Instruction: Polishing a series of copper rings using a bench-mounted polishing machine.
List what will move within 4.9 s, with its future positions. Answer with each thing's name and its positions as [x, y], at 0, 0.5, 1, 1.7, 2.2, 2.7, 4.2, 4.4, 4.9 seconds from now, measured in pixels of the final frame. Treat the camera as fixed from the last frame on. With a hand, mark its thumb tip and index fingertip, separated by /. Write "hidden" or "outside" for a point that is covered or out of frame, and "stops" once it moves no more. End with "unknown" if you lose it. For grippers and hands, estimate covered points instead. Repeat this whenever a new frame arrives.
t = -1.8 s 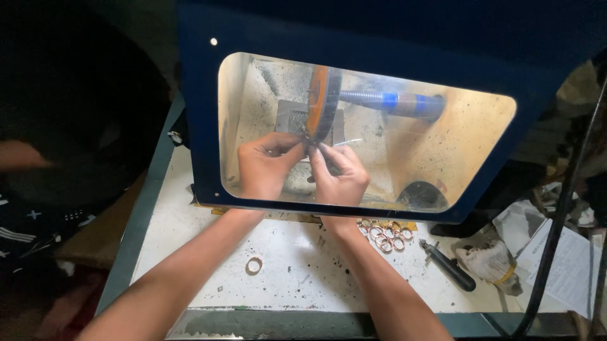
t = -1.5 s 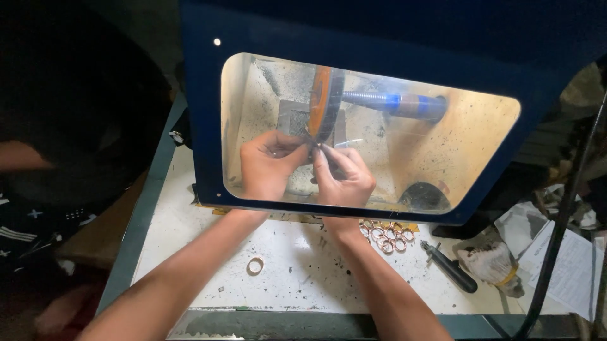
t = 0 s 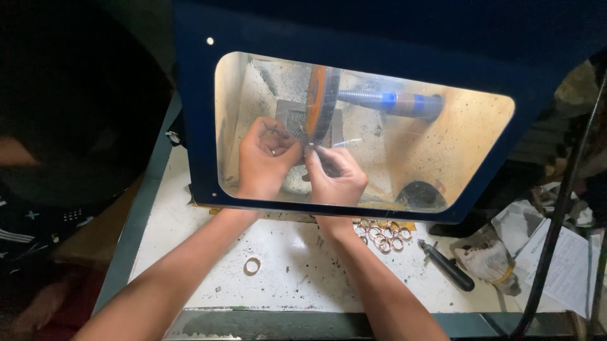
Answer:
left hand: [297, 147]/[285, 134] [298, 144]/[287, 133] [301, 147]/[291, 138] [297, 145]/[287, 135] [311, 152]/[296, 146] [314, 157]/[308, 144] [302, 151]/[311, 144] [297, 148]/[304, 138] [305, 149]/[294, 132]
right hand: [308, 148]/[312, 145] [308, 147]/[313, 144] [308, 148]/[315, 145] [307, 146]/[311, 143] [311, 156]/[313, 148] [319, 154]/[313, 146] [306, 158]/[308, 152] [308, 158]/[309, 151] [310, 150]/[313, 146]

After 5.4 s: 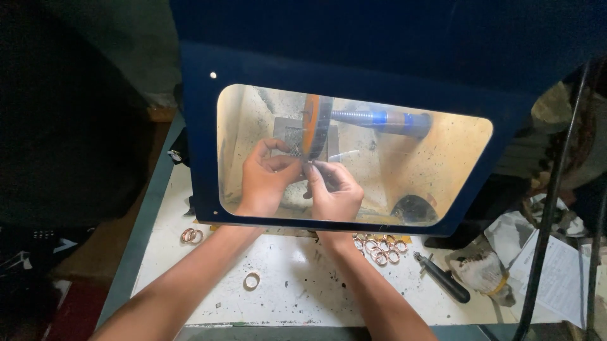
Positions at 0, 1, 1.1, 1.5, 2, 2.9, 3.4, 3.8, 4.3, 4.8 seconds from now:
left hand: [301, 165]/[290, 148] [304, 160]/[286, 147] [299, 159]/[281, 146] [303, 167]/[285, 156] [305, 169]/[292, 153] [308, 171]/[295, 153] [304, 165]/[287, 154] [302, 165]/[286, 158] [303, 165]/[287, 160] [308, 172]/[300, 170]

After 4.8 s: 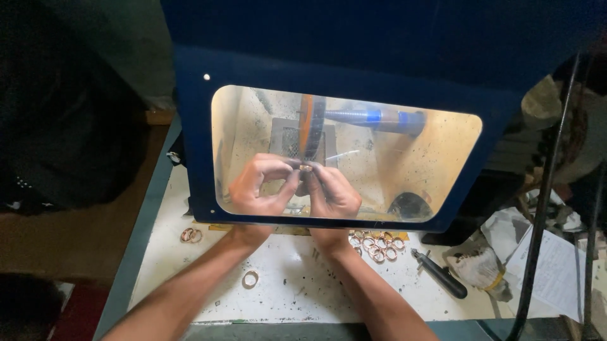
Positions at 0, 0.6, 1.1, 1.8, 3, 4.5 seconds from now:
left hand: [301, 169]/[294, 167] [306, 163]/[299, 158] [303, 164]/[298, 157] [295, 162]/[296, 154] [297, 170]/[300, 162] [302, 166]/[302, 159]

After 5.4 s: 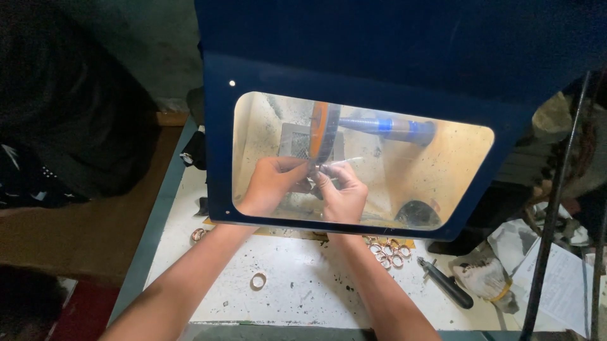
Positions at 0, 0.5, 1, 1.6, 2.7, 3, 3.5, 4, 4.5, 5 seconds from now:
left hand: [321, 163]/[318, 162] [322, 163]/[317, 161] [315, 162]/[313, 160] [322, 161]/[317, 161] [315, 163]/[307, 158] [316, 165]/[307, 160] [317, 162]/[308, 160] [321, 163]/[312, 161] [320, 182]/[312, 166] [312, 178]/[302, 161]
right hand: [312, 170]/[315, 167] [308, 173]/[315, 165] [313, 169]/[315, 166] [312, 169]/[313, 166] [305, 170]/[313, 162] [312, 169]/[314, 162] [305, 173]/[312, 162] [314, 165]/[312, 162] [325, 175]/[320, 168] [317, 175]/[315, 168]

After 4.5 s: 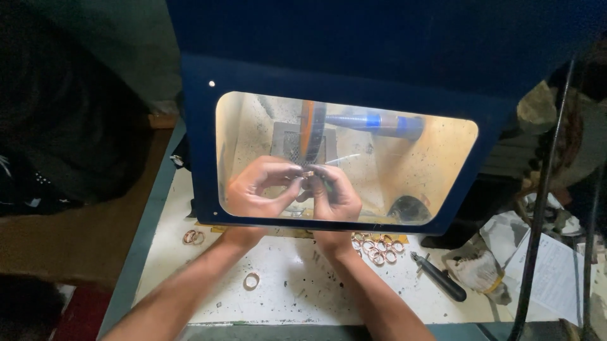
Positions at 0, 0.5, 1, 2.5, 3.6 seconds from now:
copper ring: [309, 174] [307, 172] [301, 164] stops
left hand: [308, 182]/[299, 165] [300, 178]/[290, 160] [294, 164]/[282, 152] [299, 164]/[293, 157] [305, 163]/[299, 159]
right hand: [313, 174]/[308, 167] [305, 174]/[303, 167] [300, 166]/[302, 158] [304, 168]/[306, 165] [304, 169]/[303, 167]

